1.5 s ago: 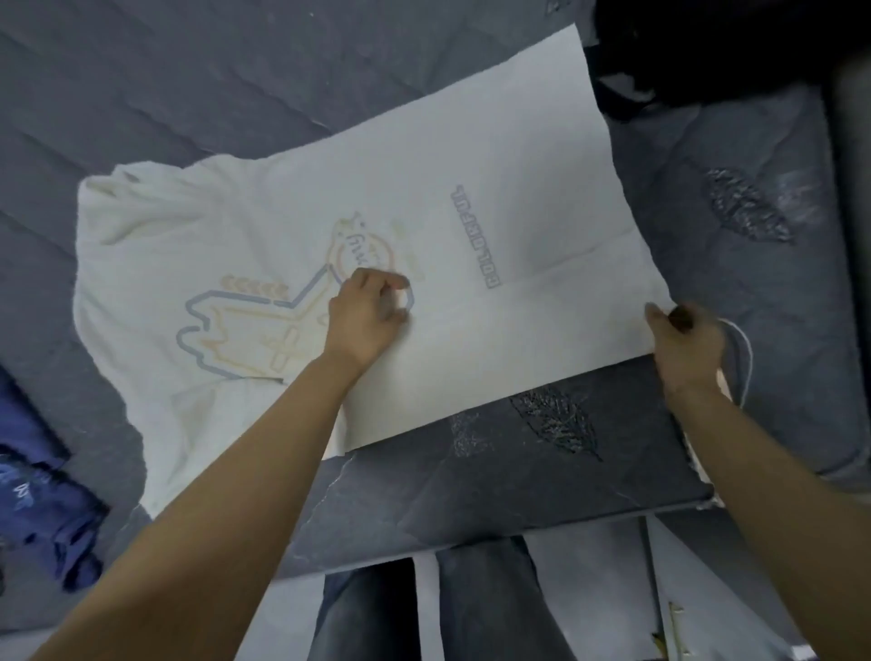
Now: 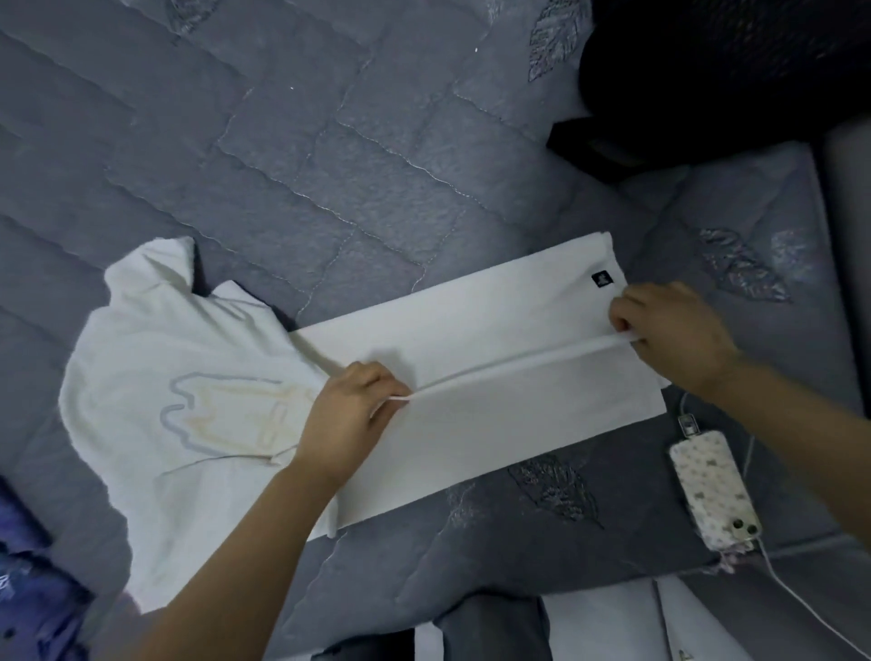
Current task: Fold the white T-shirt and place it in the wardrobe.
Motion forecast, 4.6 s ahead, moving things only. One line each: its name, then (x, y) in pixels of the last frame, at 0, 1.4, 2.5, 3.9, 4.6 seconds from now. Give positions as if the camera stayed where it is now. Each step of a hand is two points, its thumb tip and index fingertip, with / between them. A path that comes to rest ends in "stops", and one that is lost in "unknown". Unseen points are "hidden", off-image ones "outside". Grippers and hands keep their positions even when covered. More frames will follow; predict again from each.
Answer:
white T-shirt: (361, 402) (349, 413) (255, 453) (312, 442) (288, 469)
left hand: (398, 401)/(405, 396) (316, 325)/(331, 305) (114, 553)/(128, 536) (215, 580)/(218, 537) (78, 477)/(69, 507)
right hand: (657, 344)/(636, 334) (441, 317)/(440, 296) (261, 484)/(245, 482) (311, 507)/(303, 494) (257, 425)/(261, 426)

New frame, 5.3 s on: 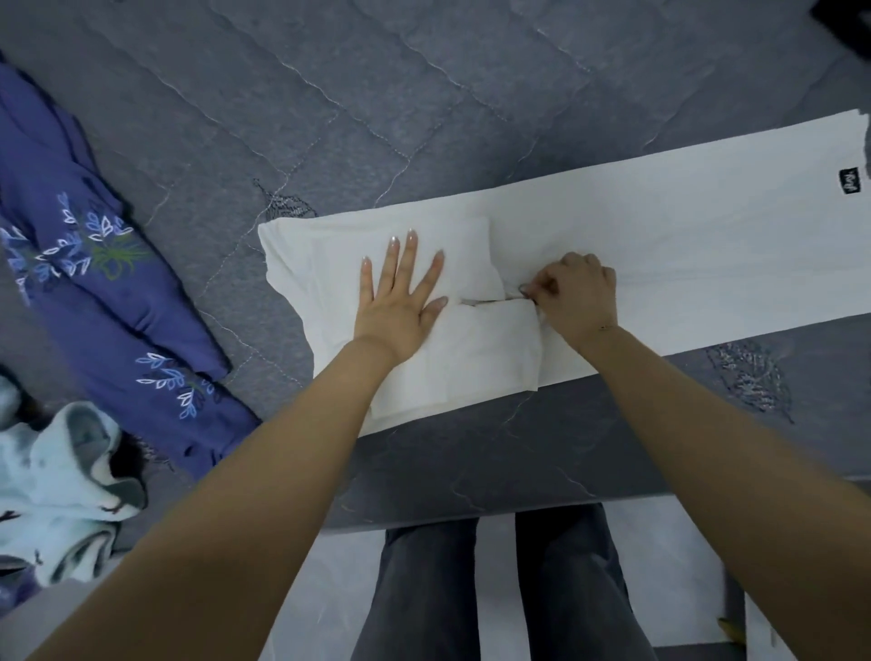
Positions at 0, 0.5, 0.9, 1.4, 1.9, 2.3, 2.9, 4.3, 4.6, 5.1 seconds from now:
white T-shirt: (558, 279) (589, 279) (683, 267) (700, 262) (732, 254) (608, 265) (446, 306) (466, 452) (477, 368) (478, 365)
left hand: (441, 296)/(436, 250) (645, 194)/(647, 174) (816, 125)/(790, 124) (845, 109)/(825, 116) outside (608, 151)/(610, 138) (282, 246)/(313, 248) (226, 254)/(309, 270) (375, 382)/(353, 368) (378, 486)/(376, 501)
right hand: (526, 281)/(539, 288) (773, 328)/(766, 322) (854, 285)/(856, 286) (850, 286)/(843, 280) outside (674, 325)/(701, 341) (349, 427)/(355, 400) (675, 274)/(612, 277) (568, 358)/(561, 358) (554, 492)/(576, 517)

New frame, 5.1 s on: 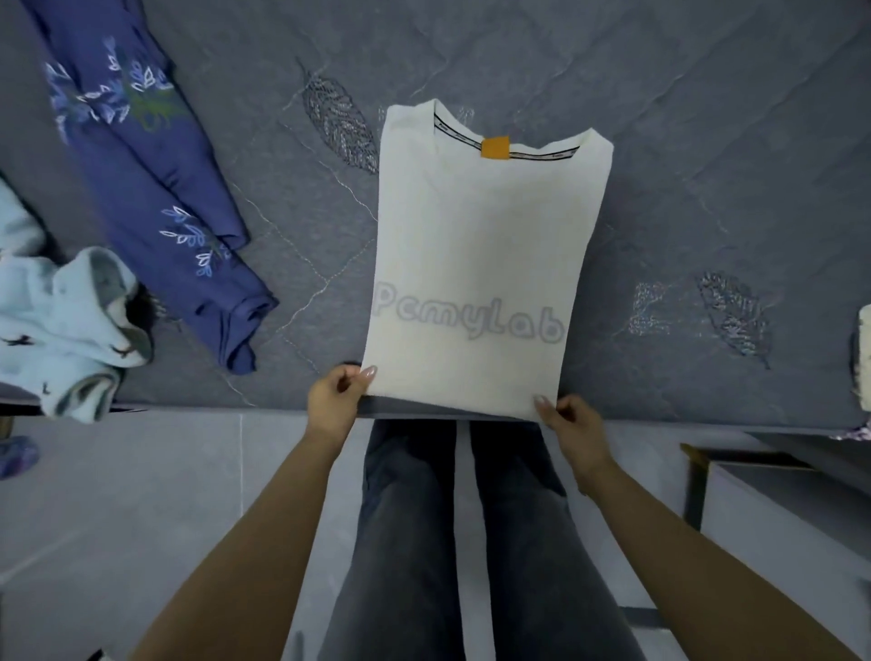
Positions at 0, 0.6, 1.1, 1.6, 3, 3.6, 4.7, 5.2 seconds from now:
left hand: (373, 370)/(369, 384) (396, 160)/(383, 160) (428, 116)/(425, 125) (416, 166)/(402, 185) unknown
right hand: (537, 399)/(553, 421) (576, 224)/(589, 220) (607, 165)/(600, 178) (593, 199)/(590, 213) unknown

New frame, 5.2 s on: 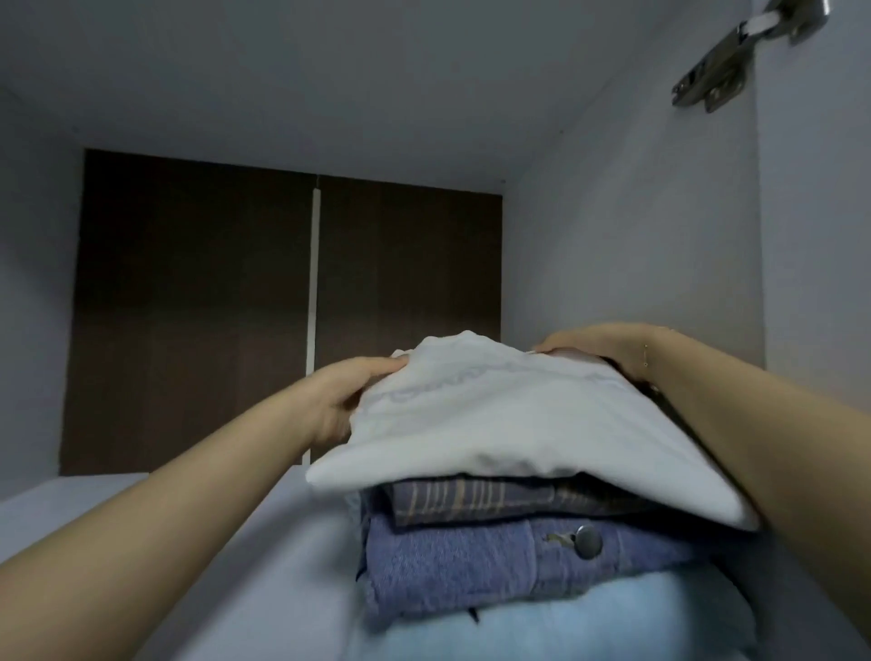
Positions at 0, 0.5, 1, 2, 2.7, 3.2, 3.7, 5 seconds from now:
white T-shirt: (510, 416) (525, 375) (526, 390) (534, 391) (535, 382) (483, 394) (487, 402) hidden
left hand: (417, 362)/(420, 377) (423, 345)/(436, 349) (432, 366)/(452, 371) (443, 366)/(417, 347) (454, 396)/(431, 350) (414, 402)/(409, 387) (421, 414)/(420, 399) unknown
right hand: (528, 349)/(532, 370) (541, 323)/(552, 329) (556, 365)/(562, 376) (578, 370)/(564, 372) (570, 359)/(600, 353) (451, 375)/(455, 368) (440, 392)/(457, 398) unknown

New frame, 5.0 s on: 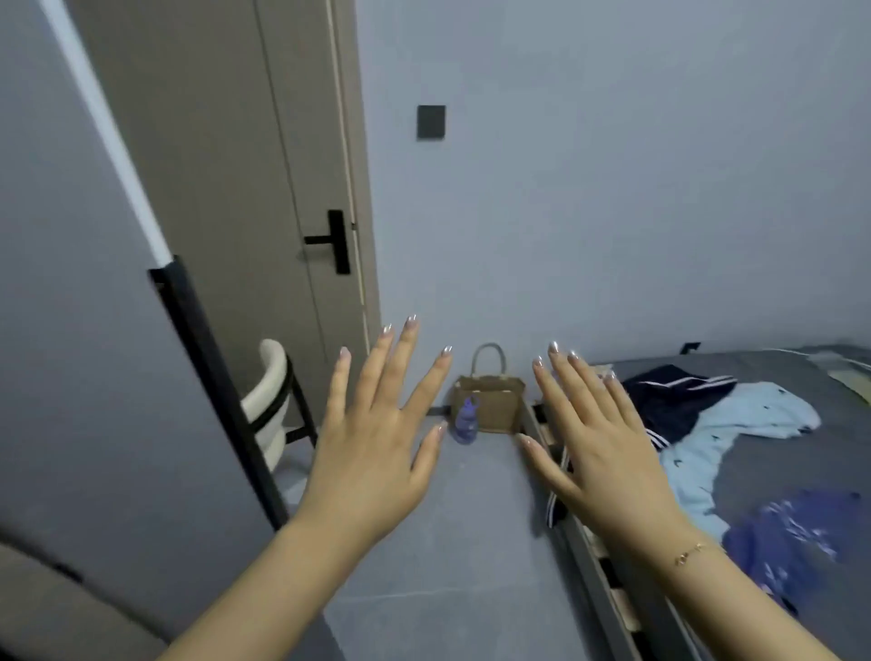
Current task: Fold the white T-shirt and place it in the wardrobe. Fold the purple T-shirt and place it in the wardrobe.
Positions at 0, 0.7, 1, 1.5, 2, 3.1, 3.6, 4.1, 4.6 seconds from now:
purple embroidered T-shirt: (789, 542) (789, 542) (789, 542) (800, 551) (807, 596) (836, 656) outside outside outside
left hand: (436, 425)/(438, 351) (848, 521)/(853, 484) (793, 522)/(790, 509) (767, 536)/(760, 526) (812, 583)/(814, 583) (861, 657)/(849, 640) (851, 589)/(857, 597) outside outside
right hand: (527, 433)/(539, 368) outside (866, 596)/(863, 586) (783, 577)/(785, 584) (781, 646)/(784, 651) outside outside outside outside

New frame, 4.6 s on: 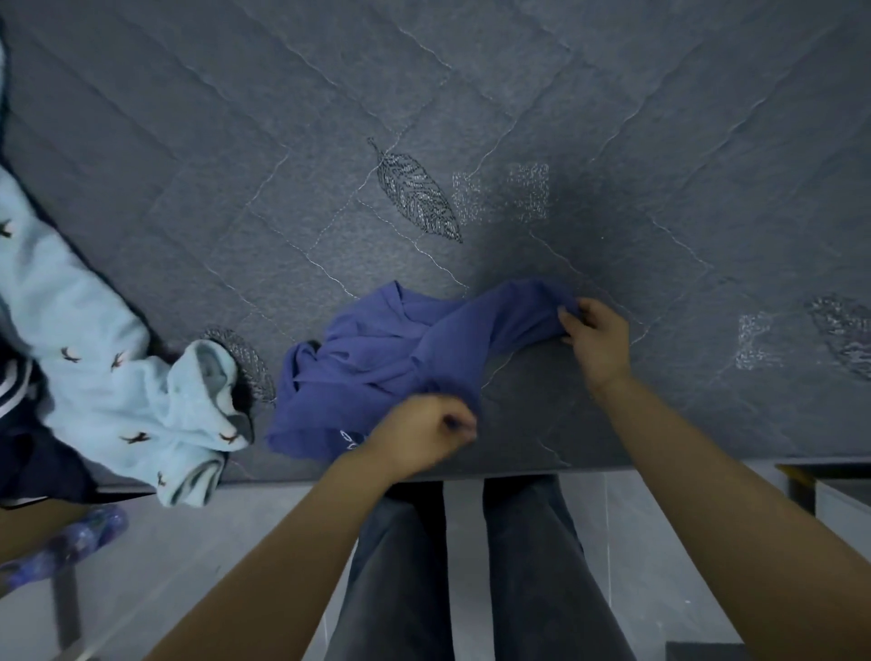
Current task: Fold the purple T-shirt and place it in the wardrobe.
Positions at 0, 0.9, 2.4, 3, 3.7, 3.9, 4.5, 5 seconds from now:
purple embroidered T-shirt: (408, 357) (429, 346) hidden hidden (731, 131) (436, 272) (395, 215) (437, 224)
left hand: (470, 434)/(474, 424) (357, 244)/(359, 271) unknown
right hand: (562, 310)/(559, 307) (637, 308)/(630, 320) unknown

